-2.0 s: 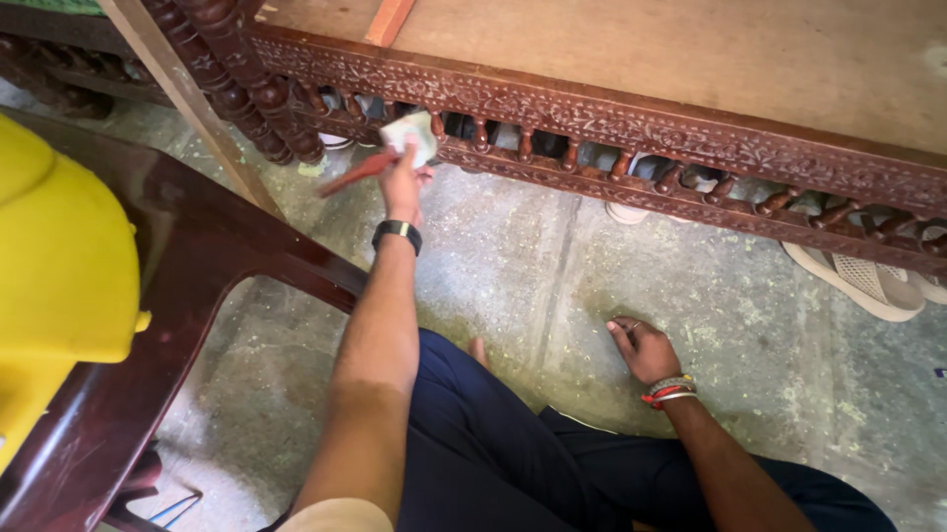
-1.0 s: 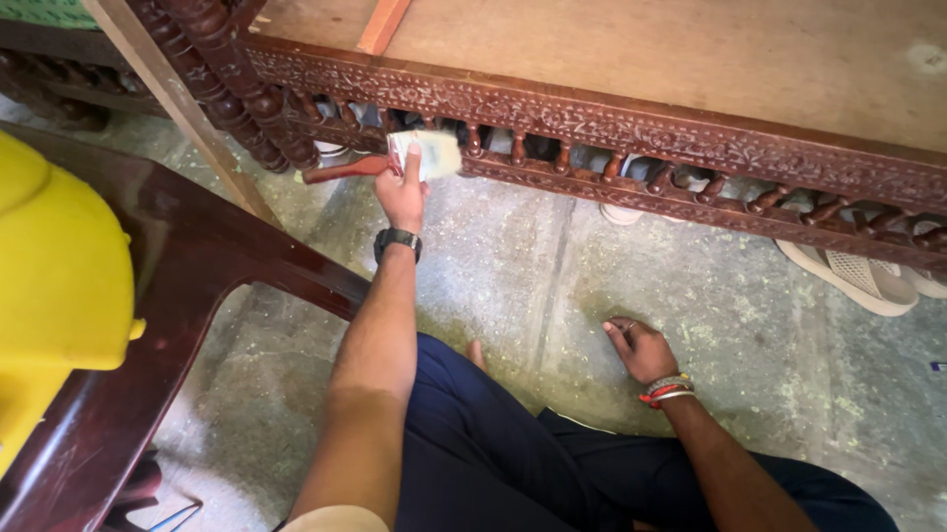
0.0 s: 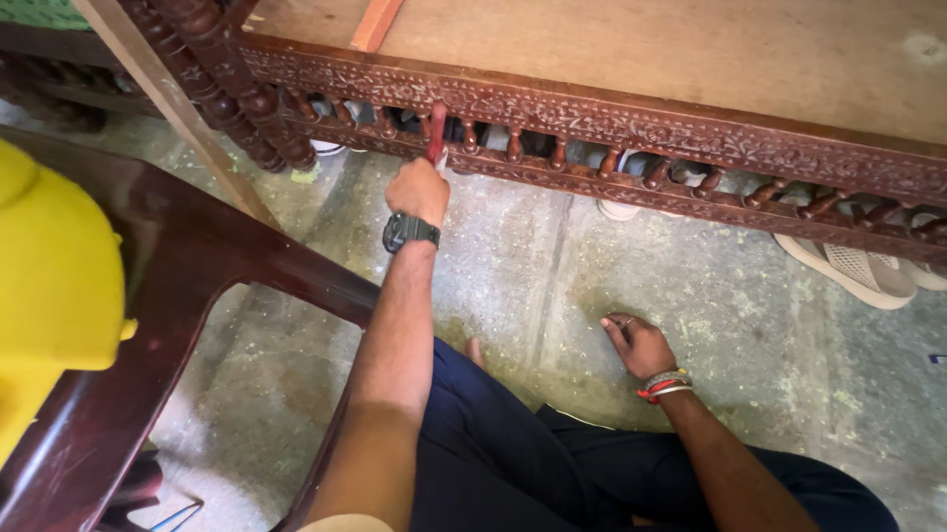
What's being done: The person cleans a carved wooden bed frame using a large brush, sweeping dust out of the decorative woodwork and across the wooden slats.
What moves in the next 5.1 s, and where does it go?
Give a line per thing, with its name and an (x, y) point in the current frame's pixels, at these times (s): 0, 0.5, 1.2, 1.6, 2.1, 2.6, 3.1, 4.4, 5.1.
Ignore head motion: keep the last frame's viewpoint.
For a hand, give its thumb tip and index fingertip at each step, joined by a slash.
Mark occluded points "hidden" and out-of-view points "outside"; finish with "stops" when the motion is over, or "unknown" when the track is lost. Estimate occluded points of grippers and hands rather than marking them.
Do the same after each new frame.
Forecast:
red-handled paintbrush: (436, 143) (403, 160) (428, 182) (424, 186) (421, 172) (418, 175) (417, 170) (426, 174) (434, 164)
left hand: (439, 167)/(430, 169) (420, 137)/(406, 123) (439, 179)/(428, 179) (437, 193)/(426, 192) (433, 172)/(422, 163) (433, 161)/(423, 152) (438, 153)/(429, 148) (444, 161)/(450, 176) (451, 139)/(448, 135)

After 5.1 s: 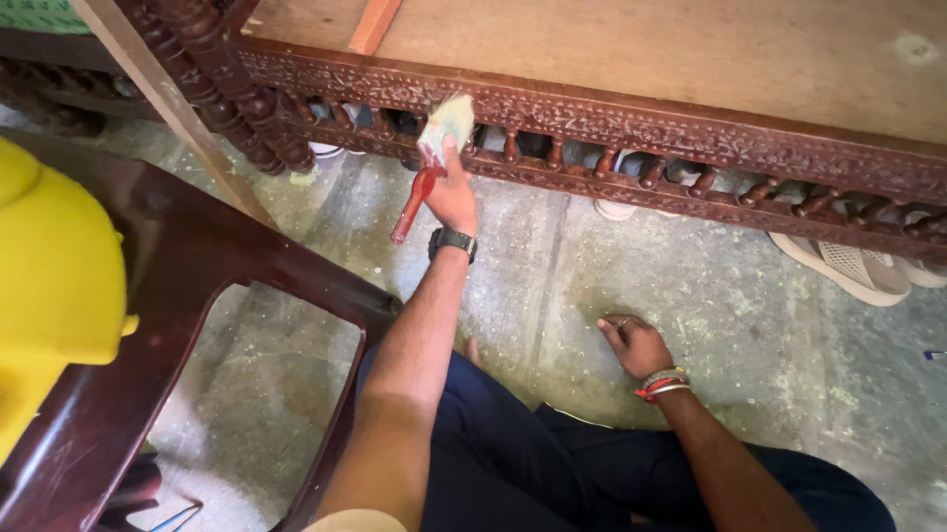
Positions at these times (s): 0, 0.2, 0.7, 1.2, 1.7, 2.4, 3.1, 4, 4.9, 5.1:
red-handled paintbrush: (432, 167) (418, 179) (425, 163) (402, 151) (413, 161) (455, 158) (465, 148) (470, 157) (471, 183) (490, 225)
left hand: (449, 142)/(445, 139) (435, 153)/(437, 158) (450, 151)/(445, 171) (433, 139)/(425, 158) (448, 151)/(449, 171) (476, 153)/(467, 141) (466, 165)/(453, 175) (465, 165)/(455, 176) (469, 174)/(465, 169) (486, 203)/(486, 201)

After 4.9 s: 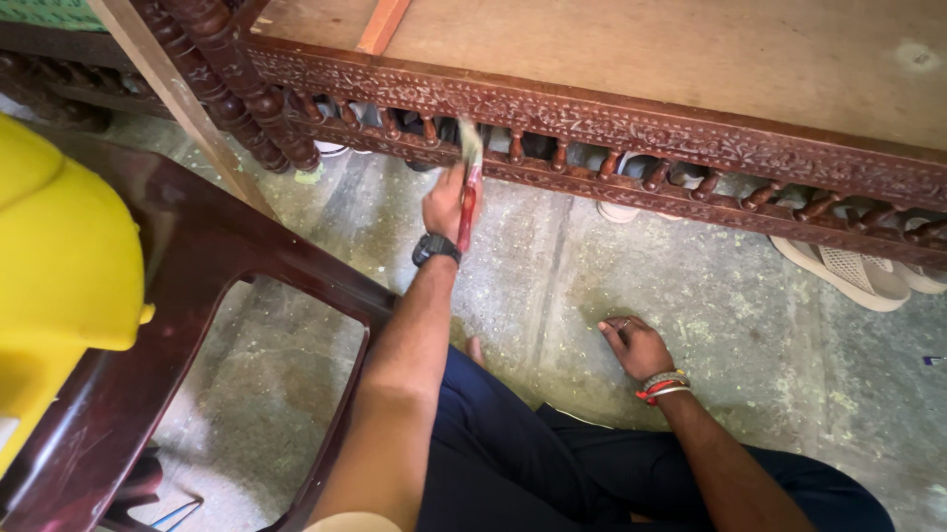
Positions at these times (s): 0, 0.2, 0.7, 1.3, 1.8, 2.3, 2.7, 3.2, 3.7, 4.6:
red-handled paintbrush: (472, 182) (490, 223) (499, 183) (538, 229) (463, 187) (481, 184) (469, 181) (475, 180) (516, 195) (511, 203)
left hand: (471, 172)/(466, 167) (487, 202)/(487, 199) (503, 179)/(494, 151) (543, 220)/(543, 208) (470, 170)/(459, 168) (496, 165)/(482, 166) (500, 172)/(498, 177) (508, 184)/(508, 192) (516, 188)/(513, 167) (505, 214)/(499, 210)

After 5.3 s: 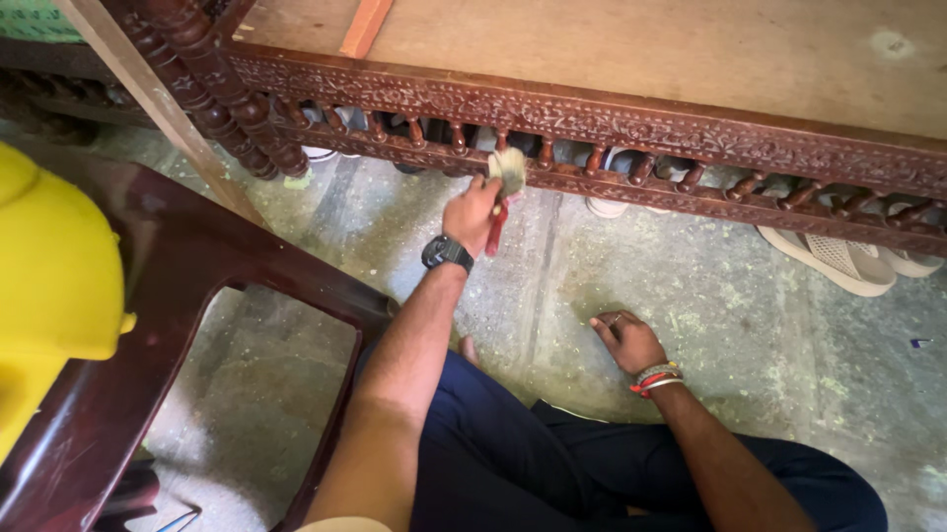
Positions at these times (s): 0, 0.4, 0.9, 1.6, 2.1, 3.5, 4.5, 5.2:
red-handled paintbrush: (502, 201) (501, 187) (529, 202) (535, 203) (534, 203) (539, 196) (535, 184) (577, 209)
left hand: (499, 198)/(501, 183) (505, 184)/(500, 173) (538, 189)/(534, 173) (544, 197)/(534, 192) (524, 220)/(517, 216) (536, 210)/(533, 193) (545, 189)/(538, 182) (589, 195)/(581, 186)

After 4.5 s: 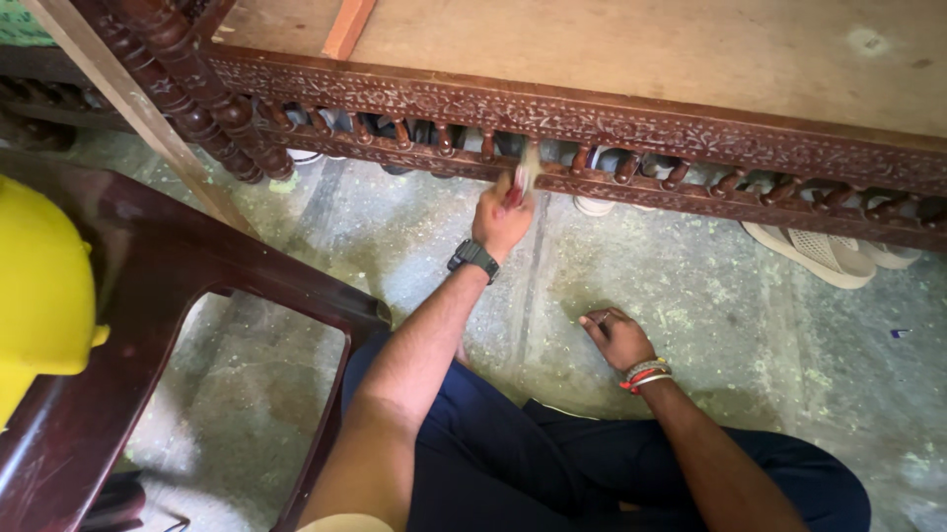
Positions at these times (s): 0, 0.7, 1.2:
red-handled paintbrush: (519, 183) (561, 207) (556, 200)
left hand: (529, 188)/(522, 181) (572, 194)/(564, 184) (563, 198)/(553, 191)

